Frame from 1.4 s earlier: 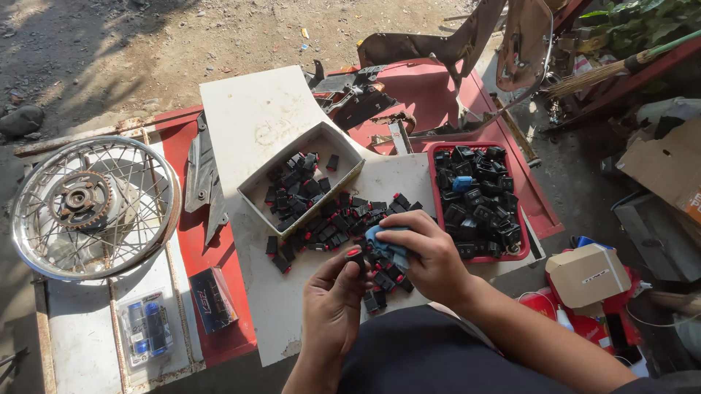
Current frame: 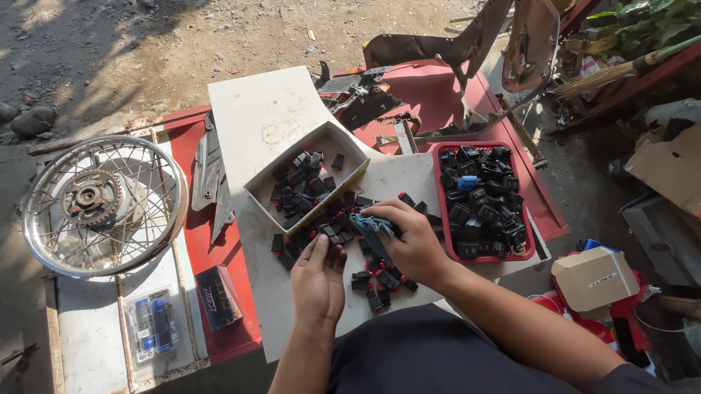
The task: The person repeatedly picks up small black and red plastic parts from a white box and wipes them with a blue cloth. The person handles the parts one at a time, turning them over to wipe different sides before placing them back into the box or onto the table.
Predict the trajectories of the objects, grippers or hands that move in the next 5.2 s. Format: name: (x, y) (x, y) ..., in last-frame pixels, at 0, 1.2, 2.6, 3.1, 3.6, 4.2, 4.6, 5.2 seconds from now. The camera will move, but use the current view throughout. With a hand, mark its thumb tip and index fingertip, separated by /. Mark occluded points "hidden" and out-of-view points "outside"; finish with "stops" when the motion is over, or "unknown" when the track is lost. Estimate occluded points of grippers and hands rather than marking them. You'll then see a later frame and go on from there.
blue cloth: (372, 227) (377, 250) (368, 253) (383, 241) (374, 254) (378, 257) (373, 271) (381, 264)
black and red plastic switch: hidden (357, 252) (353, 262) (351, 254) (350, 267) (355, 267) (350, 279) (356, 274)
left hand: (319, 242)/(325, 236) (361, 259)/(359, 245) (360, 269)/(362, 246) (354, 267)/(351, 245) (364, 272)/(355, 251) (366, 273)/(357, 255) (368, 279)/(363, 258) (371, 281)/(364, 262)
right hand: (380, 234)/(364, 216) (391, 253)/(367, 239) (378, 266)/(359, 246) (392, 247)/(372, 235) (374, 276)/(360, 261) (385, 270)/(370, 258) (377, 284)/(357, 277) (383, 281)/(372, 269)

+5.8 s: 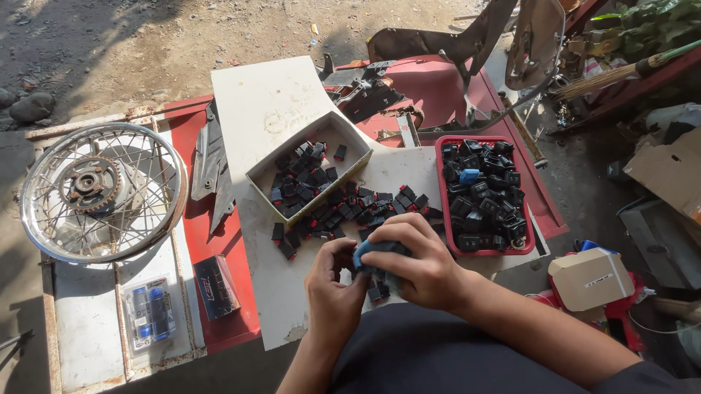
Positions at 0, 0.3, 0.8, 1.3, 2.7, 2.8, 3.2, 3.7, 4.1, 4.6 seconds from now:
blue cloth: (376, 255) (369, 219) (367, 212) (390, 235) (378, 243) (374, 258) (379, 237) (400, 244) (397, 244) (368, 261)
black and red plastic switch: (352, 262) (330, 229) (332, 231) hidden hidden hidden hidden hidden hidden hidden
black and red plastic switch: hidden hidden hidden (347, 246) (364, 249) (353, 237) (359, 242) (371, 231) (376, 238) (339, 236)
left hand: (368, 268)/(354, 242) (340, 231)/(327, 227) (341, 231)/(334, 221) (355, 252)/(343, 241) (363, 250)/(364, 237) (345, 247)/(344, 234) (353, 245)/(351, 235) (372, 240)/(364, 224) (383, 242)/(391, 230) (335, 248)/(336, 231)
right hand: (380, 268)/(364, 258) (382, 219)/(364, 205) (363, 208)/(359, 199) (382, 243)/(380, 231) (392, 252)/(371, 227) (394, 266)/(370, 246) (392, 263)/(363, 244) (417, 250)/(393, 228) (413, 250)/(389, 226) (384, 270)/(358, 251)

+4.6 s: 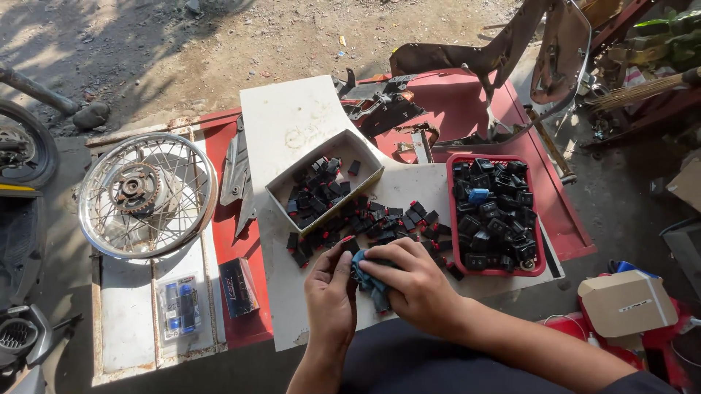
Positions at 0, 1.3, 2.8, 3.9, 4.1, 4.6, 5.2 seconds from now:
blue cloth: (370, 275) (353, 219) (384, 256) (375, 244) (373, 249) (359, 269) (357, 274)
black and red plastic switch: (349, 246) (318, 213) hidden hidden hidden hidden hidden
black and red plastic switch: hidden hidden (356, 251) (361, 249) (359, 252) (347, 238) (341, 238)
left hand: (345, 258)/(348, 241) (322, 215)/(313, 204) (356, 257)/(352, 241) (352, 246)/(357, 236) (355, 248)/(367, 236) (338, 247)/(348, 240) (333, 245)/(344, 238)
right hand: (386, 285)/(361, 264) (369, 224)/(351, 208) (400, 259)/(382, 255) (393, 255)/(369, 235) (390, 260)/(367, 242) (377, 279)/(353, 259) (379, 280)/(353, 274)

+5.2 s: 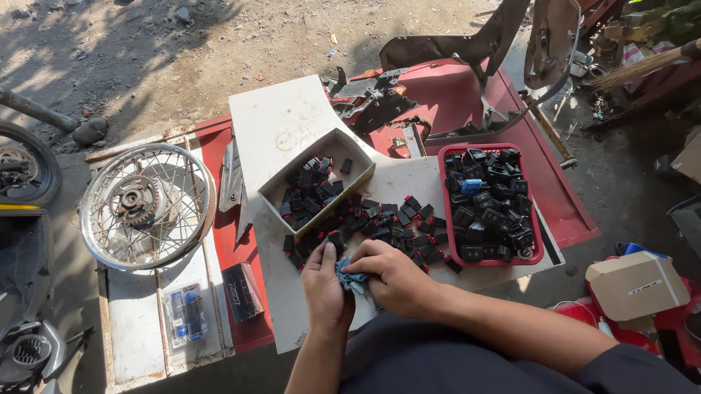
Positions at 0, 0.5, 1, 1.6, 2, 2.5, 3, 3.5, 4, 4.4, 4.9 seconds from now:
blue cloth: (350, 275) (378, 264) (382, 251) (373, 223) (358, 239) (351, 248) (363, 240) (359, 238) (350, 252) (343, 234) (379, 220)
black and red plastic switch: hidden hidden (360, 262) (355, 233) (346, 242) (341, 237) (355, 244) (339, 238) (336, 241) (323, 230) hidden
left hand: (327, 247)/(337, 239) (337, 237)/(329, 224) (366, 270)/(360, 255) (358, 240)/(363, 231) (336, 242)/(352, 234) (334, 242)/(343, 227) (356, 249)/(367, 233) (329, 244)/(343, 235) (337, 248)/(351, 234) (323, 230)/(320, 220) (370, 247)/(364, 237)
right hand: (372, 279)/(346, 274) (397, 262)/(368, 258) (399, 256)/(378, 245) (393, 229)/(368, 213) (374, 249)/(352, 226) (372, 260)/(346, 235) (382, 248)/(356, 224) (379, 250)/(354, 226) (374, 266)/(347, 239) (362, 235)/(337, 219) (385, 220)/(376, 209)

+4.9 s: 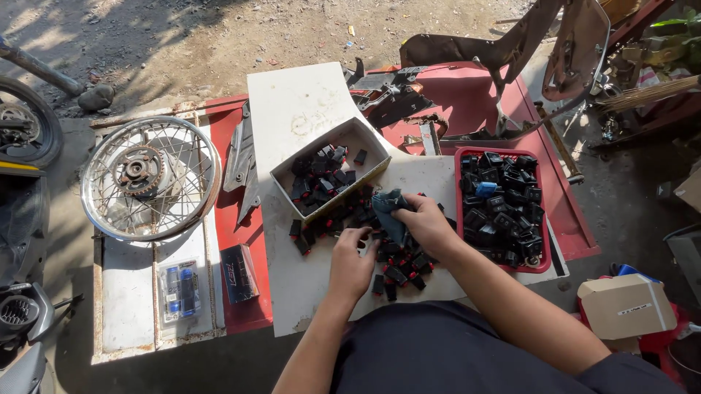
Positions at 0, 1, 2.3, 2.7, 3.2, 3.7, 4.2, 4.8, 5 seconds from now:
blue cloth: (389, 211) (403, 238) (410, 230) (390, 232) (399, 233) (392, 239) (396, 242) (395, 263) (402, 251)
black and red plastic switch: hidden (389, 244) (378, 226) (377, 227) (368, 214) (380, 223) (384, 230) stops
left hand: (377, 238)/(372, 227) (397, 249)/(399, 239) (377, 238)/(376, 223) (385, 237)/(370, 212) (362, 227)/(361, 204) (381, 239)/(381, 214) (382, 240)/(380, 222) (374, 243)/(378, 228) (378, 244)/(383, 228)
right hand: (395, 212)/(386, 200) (414, 247)/(399, 226) (418, 235)/(404, 211) (402, 246)/(390, 216) (413, 248)/(395, 219) (406, 252)/(388, 224) (411, 256)/(393, 228) (418, 272)/(388, 253) (422, 258)/(396, 234)

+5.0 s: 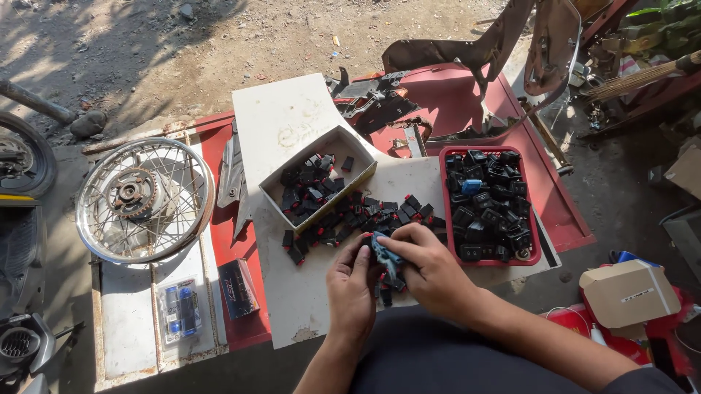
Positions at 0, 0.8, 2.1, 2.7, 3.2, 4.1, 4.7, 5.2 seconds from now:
blue cloth: (387, 256) (376, 259) (365, 241) (357, 239) (369, 253) (371, 259) (375, 257) (371, 272)
black and red plastic switch: (368, 242) (359, 227) (342, 171) stops
left hand: (365, 251)/(369, 235) (355, 236)/(356, 220) (358, 245)/(353, 233) (354, 252)/(356, 238) (359, 246)/(357, 230) (350, 254)/(360, 244) (346, 251)/(359, 244) (346, 249)/(352, 237)
right hand: (407, 262)/(380, 240) (393, 267)/(362, 242) (382, 246)/(358, 230) (374, 251)/(355, 226) (390, 262)/(365, 249) (387, 264)/(361, 243) (394, 261)/(365, 241) (389, 275)/(360, 263)

